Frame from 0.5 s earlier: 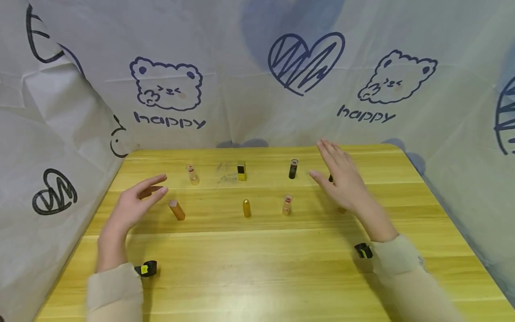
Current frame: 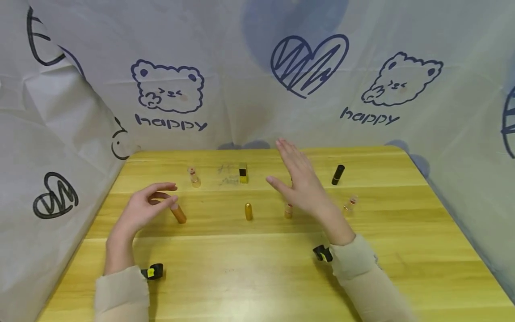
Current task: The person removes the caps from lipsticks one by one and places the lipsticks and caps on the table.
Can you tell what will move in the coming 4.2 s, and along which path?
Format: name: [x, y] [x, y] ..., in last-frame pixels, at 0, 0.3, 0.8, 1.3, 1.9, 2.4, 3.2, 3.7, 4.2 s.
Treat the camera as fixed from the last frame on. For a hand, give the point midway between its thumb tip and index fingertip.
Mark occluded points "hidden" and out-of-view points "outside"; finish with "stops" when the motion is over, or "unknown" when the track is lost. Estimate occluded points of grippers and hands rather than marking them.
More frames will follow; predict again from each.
rose-gold lipstick cap: [176, 209] [176, 209] [176, 209] [176, 209] [181, 206] [188, 196] stops
rose-gold lipstick body: [181, 218] [181, 218] [181, 218] [181, 218] [186, 218] [196, 207] [201, 204] [201, 205] hidden
left hand: [179, 189] [181, 195] [182, 203] [183, 206] [185, 200] [189, 193] [195, 192] stops
right hand: [270, 160] [242, 170] [213, 190] [199, 199] [196, 200] [198, 197] [200, 203] [200, 204] unknown

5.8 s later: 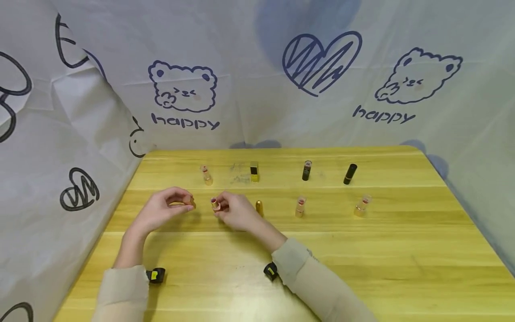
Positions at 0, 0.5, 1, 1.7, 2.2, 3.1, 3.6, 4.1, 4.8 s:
rose-gold lipstick cap: [189, 201] [188, 213] [188, 218] stops
rose-gold lipstick body: [216, 206] [219, 211] [220, 215] stops
left hand: [194, 201] [193, 212] [194, 218] [197, 202] [200, 162] [210, 170] [209, 169] [208, 162] [209, 160]
right hand: [215, 205] [218, 213] [219, 216] [213, 202] [220, 175] [224, 161] [222, 162] [218, 165] [212, 171]

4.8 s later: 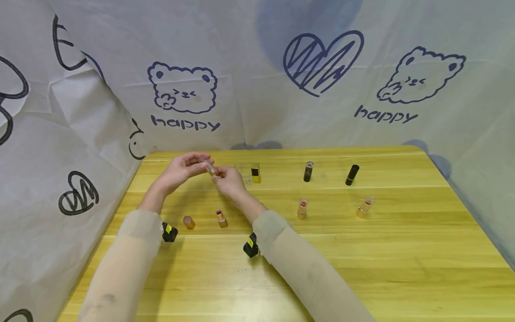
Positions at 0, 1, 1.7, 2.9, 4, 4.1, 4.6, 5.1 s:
clear lipstick cap: [209, 166] [207, 166] [195, 158] [194, 182] stops
left hand: [210, 161] [207, 162] [196, 155] [197, 177] [198, 181] [198, 180] [195, 171] [196, 156]
right hand: [213, 173] [211, 174] [212, 172] [215, 178] [217, 178] [217, 177] [218, 171] [224, 161]

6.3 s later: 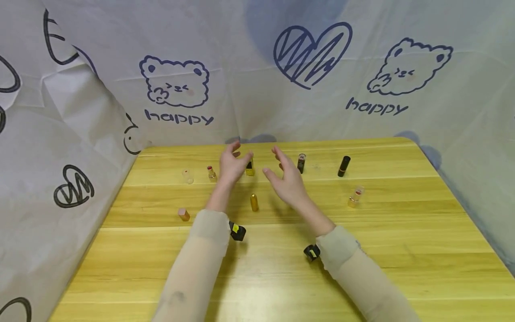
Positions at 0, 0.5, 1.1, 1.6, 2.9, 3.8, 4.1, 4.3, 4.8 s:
black and gold square cap: [249, 165] [249, 165] [248, 159] [248, 155] [254, 150] stops
gold square lipstick body: [250, 173] [250, 173] [250, 170] [255, 165] [263, 157] stops
left hand: [245, 147] [249, 154] [251, 158] [249, 152] [254, 145] stops
right hand: [267, 157] [268, 151] [260, 153] [256, 156] [261, 157] stops

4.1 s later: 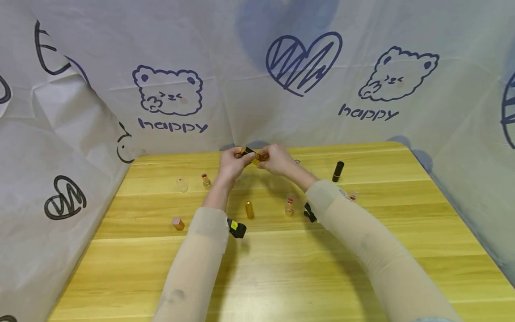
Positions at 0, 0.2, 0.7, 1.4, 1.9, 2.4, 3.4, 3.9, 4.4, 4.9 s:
black and gold square cap: [248, 153] [248, 155] [247, 154] [246, 155] [229, 141] [238, 150] [235, 178] [236, 183] stops
gold square lipstick body: [258, 160] [258, 161] [257, 161] [258, 161] [258, 150] [261, 152] [264, 174] stops
left hand: [252, 153] [252, 155] [251, 154] [249, 153] [235, 140] [241, 152] [236, 173] [232, 179] [240, 176] [246, 150]
right hand: [255, 161] [256, 162] [255, 163] [256, 164] [258, 153] [260, 154] [264, 174] [264, 177] [261, 168] [259, 153]

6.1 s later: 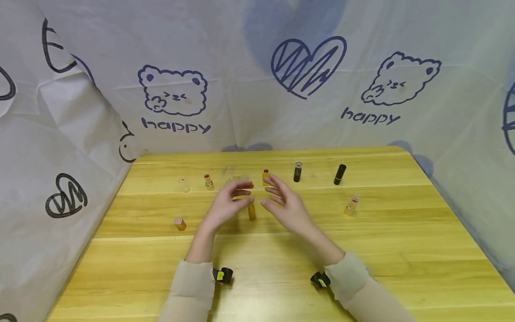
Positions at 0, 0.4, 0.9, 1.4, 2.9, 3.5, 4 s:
rounded gold lipstick cap: [251, 208] [251, 208] [252, 207] [251, 199] [251, 194] [251, 193] [238, 185]
round gold lipstick body: [253, 216] [253, 216] [253, 217] [256, 209] [258, 205] stops
left hand: [251, 188] [253, 199] [253, 203] [252, 196] [249, 189] [250, 187] [237, 180]
right hand: [264, 185] [261, 194] [261, 196] [256, 202] [255, 207] stops

